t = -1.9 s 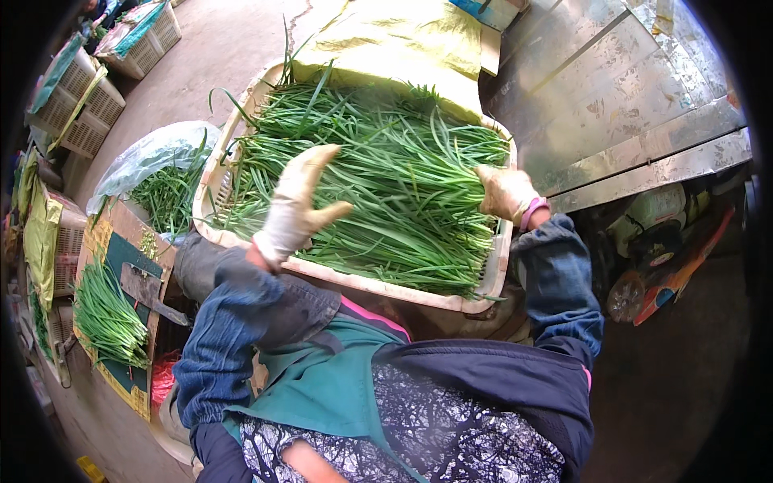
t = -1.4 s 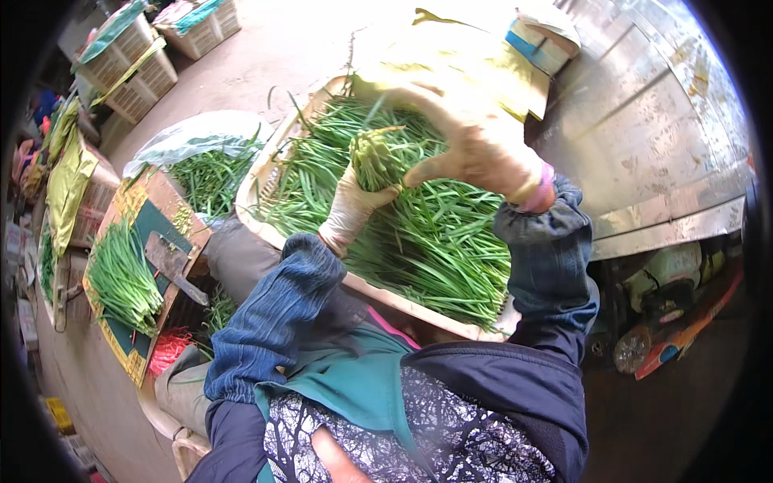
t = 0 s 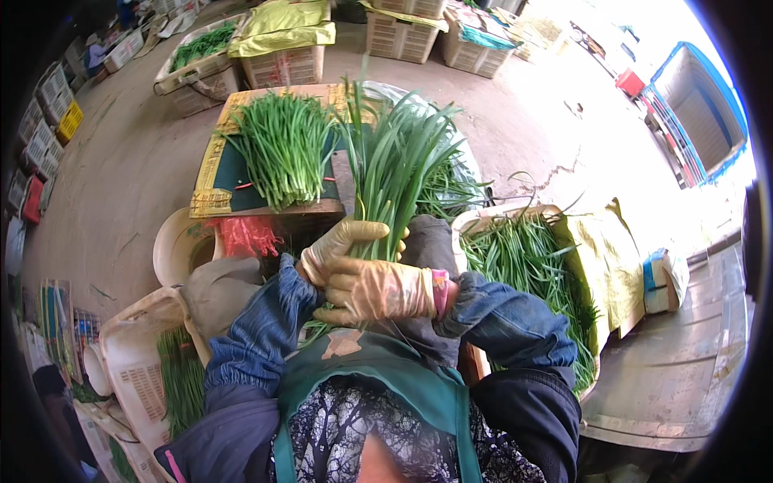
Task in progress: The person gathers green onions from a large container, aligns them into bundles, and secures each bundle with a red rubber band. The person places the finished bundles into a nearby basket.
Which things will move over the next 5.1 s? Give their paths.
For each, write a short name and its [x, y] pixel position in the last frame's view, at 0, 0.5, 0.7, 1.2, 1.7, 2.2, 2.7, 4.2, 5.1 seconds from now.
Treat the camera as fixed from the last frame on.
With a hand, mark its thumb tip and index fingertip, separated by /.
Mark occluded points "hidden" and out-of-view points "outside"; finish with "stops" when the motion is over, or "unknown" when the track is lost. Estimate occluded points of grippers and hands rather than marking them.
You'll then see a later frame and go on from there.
bunch of green onions: [386, 199] [360, 190] [372, 121] [350, 105] [308, 137] [260, 195] [251, 206] [224, 214] [203, 233]
left hand: [385, 229]/[405, 225] [371, 226]/[376, 200] [369, 187]/[373, 167] [364, 146]/[369, 131] [321, 158]/[330, 146] [215, 159]/[219, 149] [197, 168]/[200, 163] [148, 208]/[151, 207] [126, 212]/[132, 208]
right hand: [344, 310]/[323, 303] [373, 172]/[360, 170] [354, 128]/[360, 112] [332, 118]/[337, 97] [297, 134]/[312, 104] [348, 281]/[351, 203] [359, 241]/[341, 245] [353, 251]/[341, 236] [381, 303]/[373, 292]

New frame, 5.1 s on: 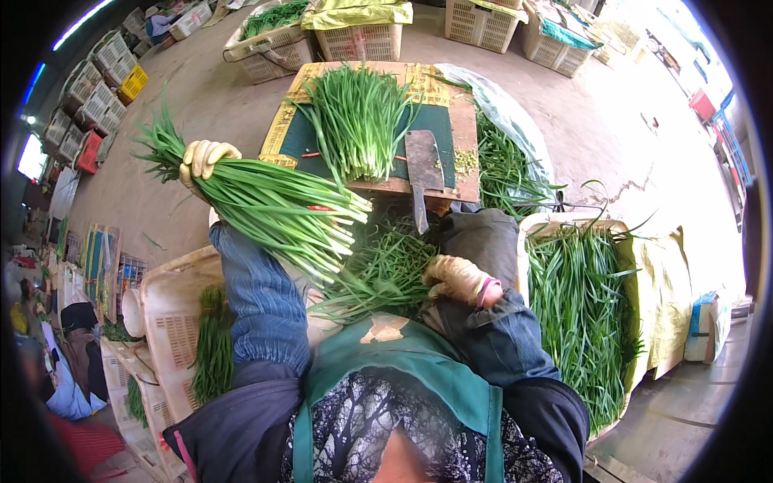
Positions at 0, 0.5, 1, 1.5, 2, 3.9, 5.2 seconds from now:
bunch of green onions: [260, 197] [281, 194] [290, 198] [255, 193] [267, 191] [267, 160] [297, 179]
left hand: [180, 169]/[186, 165] [217, 153]/[224, 151] [234, 145]/[238, 145] [193, 165]/[194, 165] [193, 169]/[195, 169] [234, 128]/[240, 128] [263, 131]/[265, 134]
right hand: [434, 293]/[427, 280] [371, 215]/[371, 203] [382, 218]/[379, 217] [418, 299]/[413, 284] [352, 271]/[346, 277] [371, 240]/[369, 210] [385, 241]/[384, 239]

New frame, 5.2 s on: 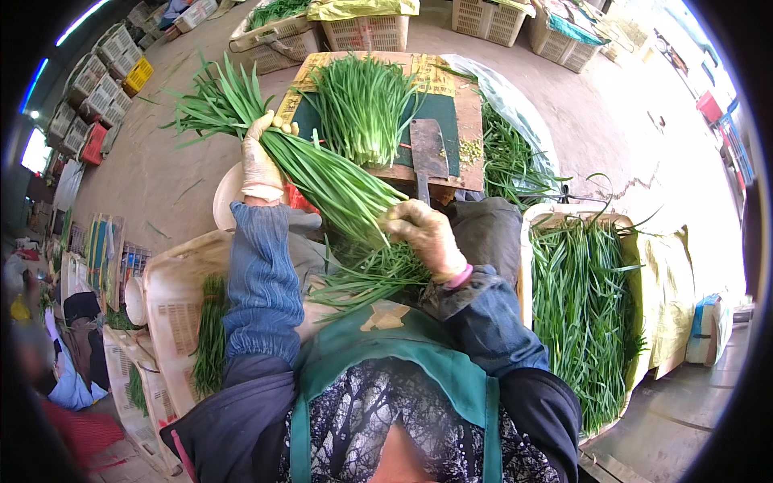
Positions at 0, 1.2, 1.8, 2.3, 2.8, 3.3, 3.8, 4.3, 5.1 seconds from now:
bunch of green onions: [302, 163] [271, 165] [286, 177] [289, 186] [279, 188] [277, 190] [288, 191] [302, 185] [252, 171]
left hand: [269, 115]/[270, 118] [210, 150]/[216, 157] [218, 163]/[220, 164] [234, 161]/[233, 163] [219, 162]/[221, 160] [211, 165]/[212, 167] [232, 157]/[233, 157] [256, 146]/[261, 143] [198, 164]/[202, 159]
right hand: [389, 226]/[388, 223] [421, 245]/[421, 233] [413, 190]/[411, 175] [378, 227]/[379, 224] [403, 276]/[404, 272] [422, 245]/[419, 239] [386, 205]/[382, 176] [391, 204]/[391, 199] [445, 261]/[441, 255]

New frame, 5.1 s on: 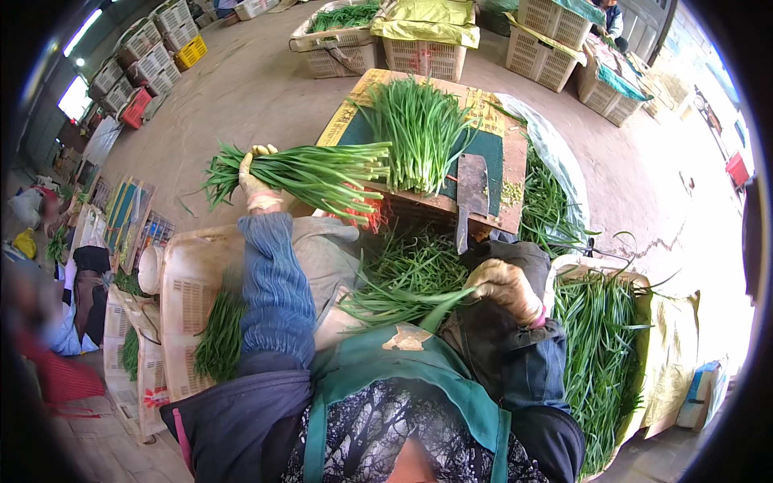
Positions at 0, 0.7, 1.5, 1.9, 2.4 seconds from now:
bunch of green onions: [300, 173] [319, 178] [340, 182] [321, 172] [325, 178]
left hand: [248, 153]/[253, 149] [268, 157]/[274, 153] [291, 162]/[297, 158] [265, 160]/[271, 156] [266, 152]/[271, 152]
right hand: [474, 295]/[472, 289] [408, 234]/[403, 234] [407, 226]/[404, 218] [470, 268]/[464, 272] [449, 246]/[440, 243]

